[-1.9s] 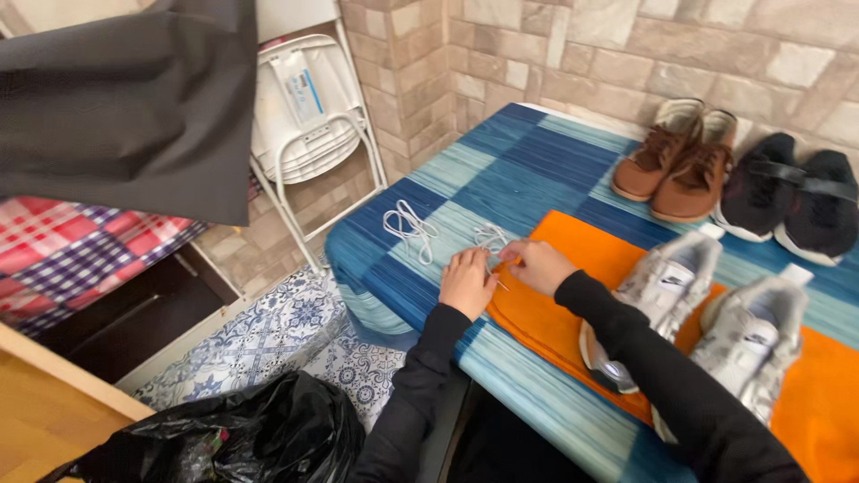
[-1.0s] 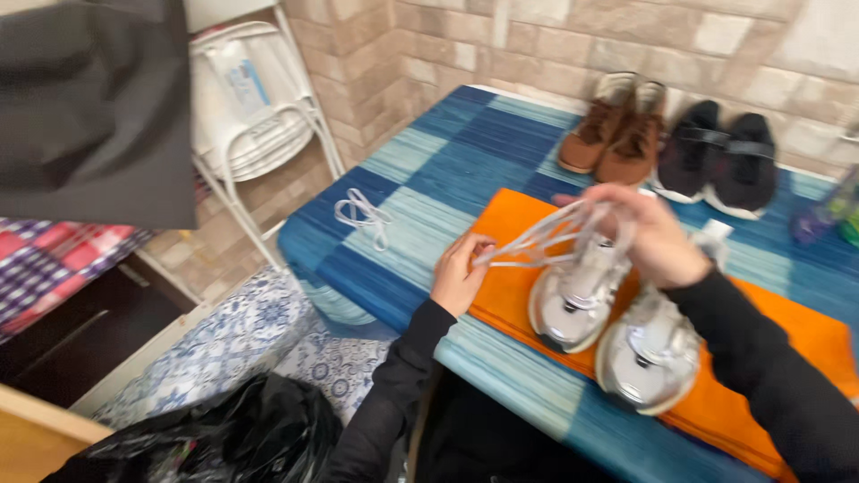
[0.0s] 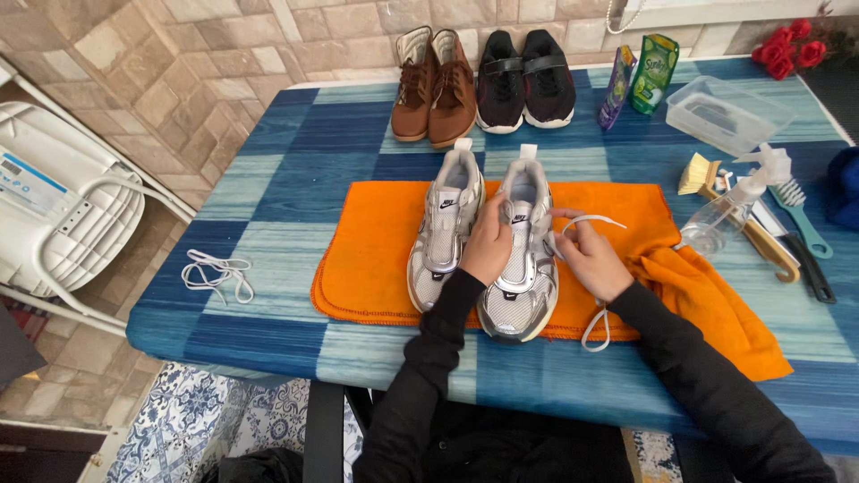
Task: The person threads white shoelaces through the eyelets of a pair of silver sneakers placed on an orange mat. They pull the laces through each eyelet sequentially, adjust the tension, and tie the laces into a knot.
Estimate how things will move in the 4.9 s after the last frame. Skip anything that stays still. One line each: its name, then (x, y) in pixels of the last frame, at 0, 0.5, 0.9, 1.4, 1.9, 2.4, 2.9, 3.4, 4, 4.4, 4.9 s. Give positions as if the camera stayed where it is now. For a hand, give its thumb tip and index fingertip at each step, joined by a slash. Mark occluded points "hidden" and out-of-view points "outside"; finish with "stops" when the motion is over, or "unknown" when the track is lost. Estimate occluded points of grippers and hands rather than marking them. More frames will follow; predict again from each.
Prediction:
white shoelace: (588, 288) (594, 290) (605, 291) (604, 291) (585, 322) (594, 341) (592, 342) (594, 347) stops
silver sneaker: (519, 252) (526, 248) (548, 251) (543, 251) (541, 238) stops
left hand: (505, 227)/(507, 194) (506, 230)/(499, 212) (529, 246)/(520, 218) (530, 244)/(515, 209) (555, 268)/(567, 254) (550, 270)/(548, 252) (524, 254)/(528, 257) (519, 288)/(521, 279) (521, 281)/(518, 270) (521, 280)/(518, 267) (539, 279)/(509, 276)
right hand: (558, 237)/(553, 213) (559, 231)/(556, 243) (572, 225)/(572, 236) (577, 231)/(580, 211) (551, 284)/(555, 282) (546, 287)/(544, 266) (548, 277)/(545, 270) (546, 281)/(543, 277) (543, 276)/(537, 269) stops

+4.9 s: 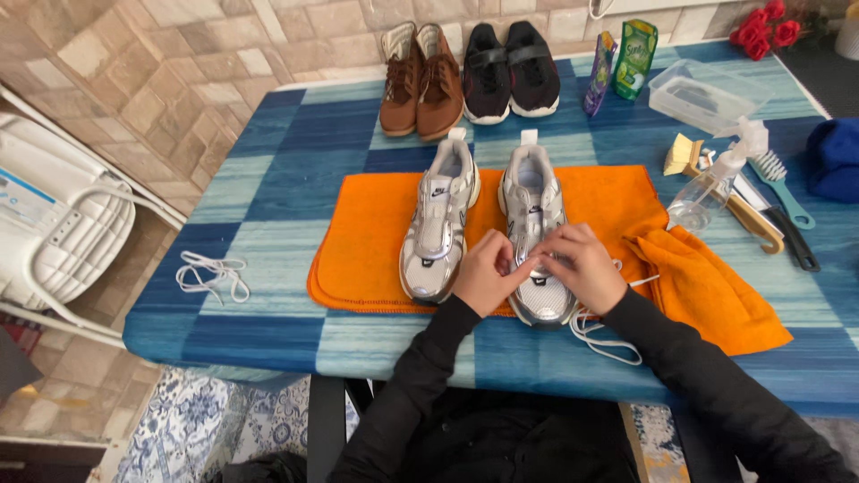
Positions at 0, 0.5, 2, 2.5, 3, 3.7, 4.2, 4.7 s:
left hand: (536, 263)/(507, 262) (538, 255)/(518, 262) (523, 266)/(518, 266) stops

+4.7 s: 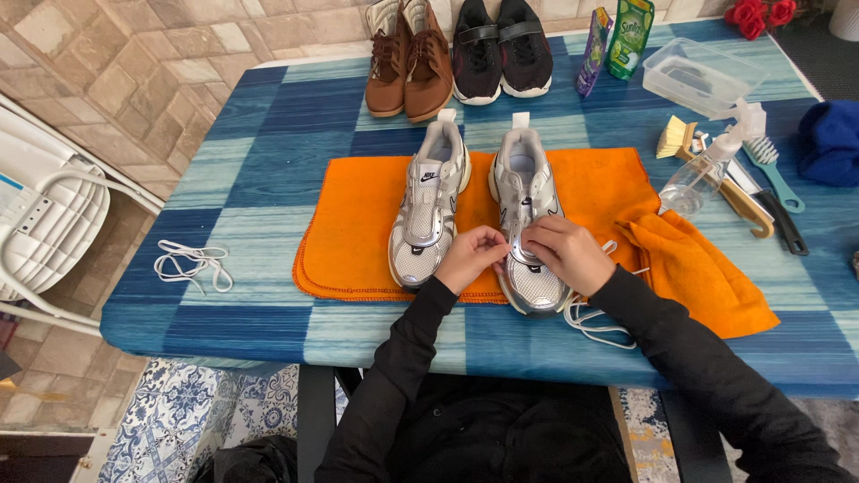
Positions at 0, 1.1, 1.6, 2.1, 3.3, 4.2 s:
left hand: (509, 249)/(508, 243) (516, 257)/(511, 250) (496, 233)/(493, 253) (376, 198)/(383, 216) (475, 217)/(478, 226) (516, 243)/(491, 249)
right hand: (526, 245)/(522, 244) (525, 242)/(534, 225) (532, 239)/(528, 235) (528, 253)/(530, 246) stops

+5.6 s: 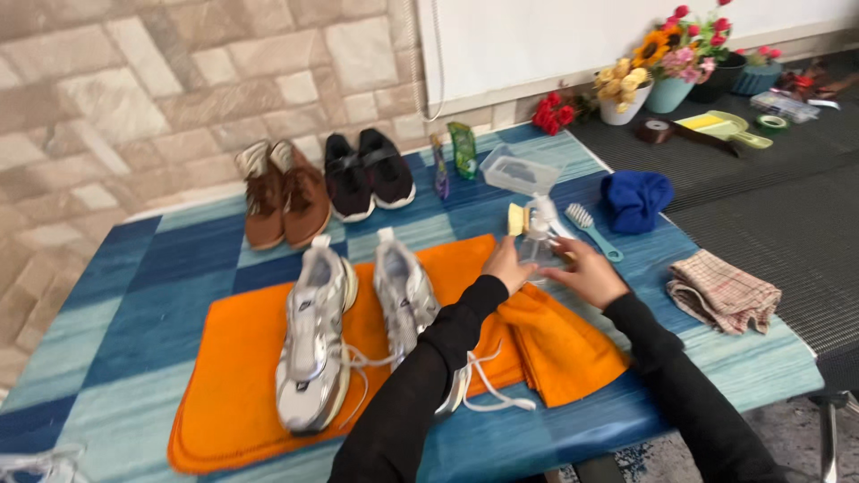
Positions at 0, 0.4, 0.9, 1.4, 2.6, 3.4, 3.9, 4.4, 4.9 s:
white shoelace: (478, 378) (478, 378) (478, 378) (478, 378) (455, 359) (412, 328) (360, 310) (355, 315) (391, 307)
silver sneaker: (411, 309) (411, 309) (411, 309) (411, 309) (387, 333) (385, 318) stops
clear spray bottle: (538, 237) (532, 216) (522, 215) stops
small orange cloth: (564, 346) (564, 346) (561, 340) (603, 298) (590, 309) stops
left hand: (538, 266)/(514, 240) (536, 240)/(520, 216) (546, 282)/(511, 268) (634, 332)/(616, 290) (375, 349)/(379, 334) (374, 325)/(362, 312) (336, 282)/(350, 284) (323, 302)/(325, 270) (362, 310)/(380, 284)
right hand: (536, 274)/(550, 240) (530, 245)/(539, 211) (552, 300)/(562, 306) (615, 272)/(625, 272) (463, 350)/(440, 329) (423, 315)/(436, 317) (402, 284)/(397, 279) (408, 304)/(383, 301) (398, 322)/(400, 304)

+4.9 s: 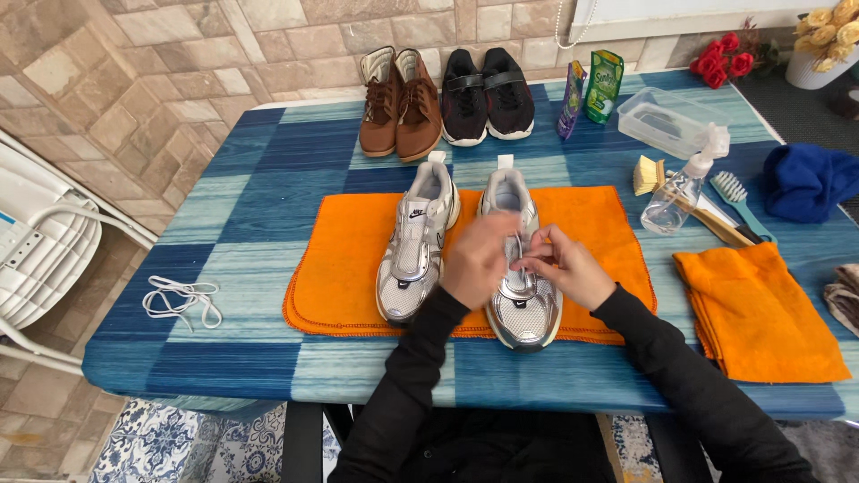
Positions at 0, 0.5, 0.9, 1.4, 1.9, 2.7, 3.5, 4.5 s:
white shoelace: (521, 250) (463, 253) (460, 258) (455, 263) (454, 265) (454, 269) (456, 272) (458, 287)
left hand: (497, 244)/(527, 223) (525, 264)/(529, 253) (524, 272)/(522, 274) (525, 279)/(522, 279) (524, 278)/(521, 281) (524, 271)/(523, 273) (527, 280)/(526, 281) (527, 279)/(527, 285)
right hand: (521, 266)/(527, 250) (527, 260)/(535, 247) (546, 272)/(529, 259) (542, 276)/(538, 271) (546, 275)/(542, 273) (548, 273)/(539, 272) (552, 272)/(541, 269) (553, 294)/(548, 287)

